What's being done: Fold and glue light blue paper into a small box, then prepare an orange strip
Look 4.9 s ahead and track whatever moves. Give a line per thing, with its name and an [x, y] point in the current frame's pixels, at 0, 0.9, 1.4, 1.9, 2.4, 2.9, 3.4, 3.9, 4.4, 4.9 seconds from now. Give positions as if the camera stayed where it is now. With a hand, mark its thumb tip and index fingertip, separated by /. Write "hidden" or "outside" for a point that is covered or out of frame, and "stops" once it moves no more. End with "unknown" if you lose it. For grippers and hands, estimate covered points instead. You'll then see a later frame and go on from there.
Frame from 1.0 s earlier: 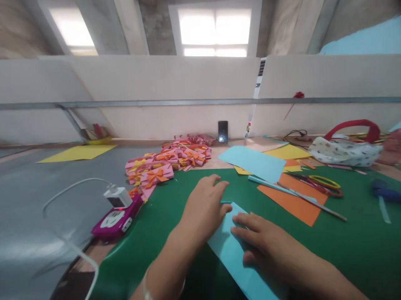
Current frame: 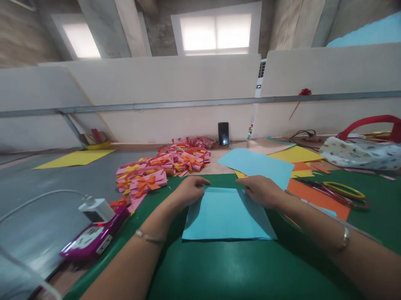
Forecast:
creased light blue paper sheet: [227, 215] [219, 200] [236, 207] [224, 240] [229, 252] [222, 241] [222, 255] [229, 257] [226, 248] [222, 217]
left hand: [204, 194]/[212, 186] [203, 189]/[208, 179] [211, 177]/[218, 170] [206, 214]/[210, 210] [198, 225]/[205, 220] [201, 202]/[201, 202] [195, 218]/[220, 216] [218, 220]/[217, 213] [218, 207]/[217, 207] [199, 193]/[196, 194]
right hand: [249, 189]/[236, 185] [235, 202]/[233, 203] [258, 165]/[256, 171] [246, 195]/[240, 172] [249, 201]/[243, 202] [251, 197]/[241, 196] [254, 207]/[237, 214] [240, 214]/[236, 213] [240, 203]/[241, 209] [261, 183]/[256, 186]

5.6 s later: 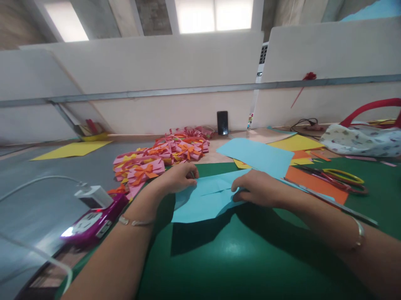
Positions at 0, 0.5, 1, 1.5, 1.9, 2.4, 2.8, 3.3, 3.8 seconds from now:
creased light blue paper sheet: [210, 197] [219, 186] [220, 193] [220, 192] [211, 194] [211, 196] [209, 198] [230, 202] [227, 184]
left hand: [199, 183]/[197, 182] [213, 229]/[218, 214] [201, 204]/[206, 203] [218, 210]/[204, 203] [182, 216]/[176, 208] [186, 160]/[179, 170] [196, 159]/[200, 171] [217, 162]/[229, 171] [216, 171]/[217, 162]
right hand: [235, 198]/[234, 198] [236, 203]/[240, 206] [241, 195]/[246, 191] [234, 199]/[233, 186] [245, 194]/[243, 177] [246, 194]/[242, 187] [245, 171]/[244, 178] [256, 151]/[251, 157] [238, 161]/[239, 151]

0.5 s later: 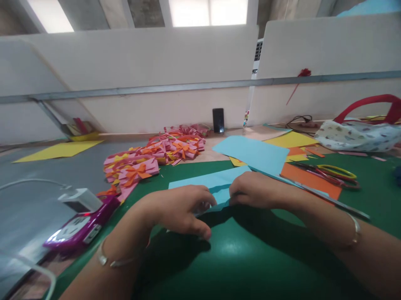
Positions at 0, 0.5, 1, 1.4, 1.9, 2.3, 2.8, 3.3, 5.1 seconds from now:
creased light blue paper sheet: [214, 185] [215, 192] [216, 191] [207, 193] [207, 195] [204, 198] [225, 201] [223, 182] [224, 198]
left hand: [209, 230]/[214, 214] [196, 203]/[201, 202] [214, 209]/[200, 202] [177, 216]/[171, 209] [180, 158]/[173, 169] [190, 158]/[194, 170] [211, 161]/[224, 170] [211, 170]/[212, 161] [210, 178]/[210, 185]
right hand: [233, 202]/[236, 205] [237, 193]/[242, 189] [230, 198]/[229, 185] [242, 193]/[239, 175] [243, 192]/[238, 185] [240, 169]/[239, 176] [251, 148]/[246, 154] [233, 158]/[234, 148] [240, 175]/[241, 183]

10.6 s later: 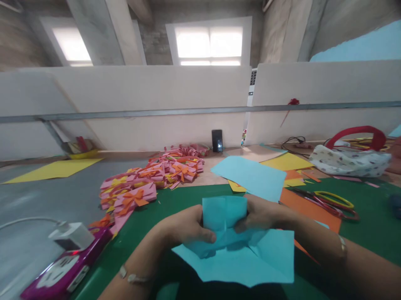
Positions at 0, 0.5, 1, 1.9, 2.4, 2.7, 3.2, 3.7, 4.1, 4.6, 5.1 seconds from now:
creased light blue paper sheet: [232, 243] [229, 250] [230, 253] [230, 251] [228, 250] [229, 251] [227, 250] [231, 254] [238, 262] [245, 266] [251, 268]
left hand: [217, 245]/[224, 229] [220, 235]/[226, 218] [225, 234]/[230, 224] [230, 220]/[228, 212] [228, 219]/[227, 212] [227, 217]/[224, 213] [226, 217]/[225, 212] [215, 225]/[216, 220] [216, 228]/[215, 224] [213, 233]/[222, 232] [223, 232]/[219, 233]
right hand: [239, 236]/[228, 224] [239, 230]/[247, 226] [237, 240]/[225, 224] [236, 216]/[236, 216] [237, 208]/[241, 212] [236, 219]/[234, 217] [239, 221]/[234, 219] [240, 219]/[239, 211] [241, 219]/[241, 214] [241, 225]/[237, 227] [247, 225]/[235, 231]

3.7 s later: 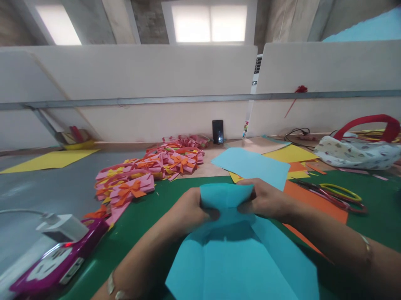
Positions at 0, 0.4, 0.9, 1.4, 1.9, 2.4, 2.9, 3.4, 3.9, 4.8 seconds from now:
creased light blue paper sheet: [233, 248] [241, 257] [249, 261] [255, 262] [245, 264] [246, 266] [243, 266] [250, 269] [249, 272] [257, 275]
left hand: [217, 218]/[217, 213] [218, 221]/[217, 217] [214, 226]/[223, 225] [225, 225]/[220, 225] [221, 228]/[230, 225] [233, 218]/[231, 227] [230, 216]/[228, 226] [238, 224]/[236, 231] [222, 227]/[225, 228] [213, 230]/[216, 232]
right hand: [243, 212]/[243, 204] [244, 212]/[245, 207] [244, 218]/[240, 220] [250, 218]/[238, 224] [247, 229]/[241, 231] [246, 214]/[231, 216] [243, 210]/[234, 217] [257, 218]/[255, 224] [254, 222]/[250, 230] [242, 225]/[238, 232]

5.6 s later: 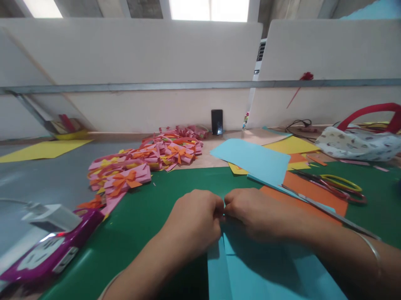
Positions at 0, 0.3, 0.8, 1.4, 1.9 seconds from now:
creased light blue paper sheet: [263, 265] [259, 260] [261, 259] [256, 237] [249, 206]
left hand: [211, 219]/[217, 227] [214, 210]/[215, 221] [235, 217]/[220, 211] [220, 175]/[221, 178] [230, 197]/[230, 206]
right hand: [233, 217]/[235, 224] [229, 206]/[230, 215] [233, 211]/[240, 217] [244, 189]/[248, 195] [246, 175]/[254, 179]

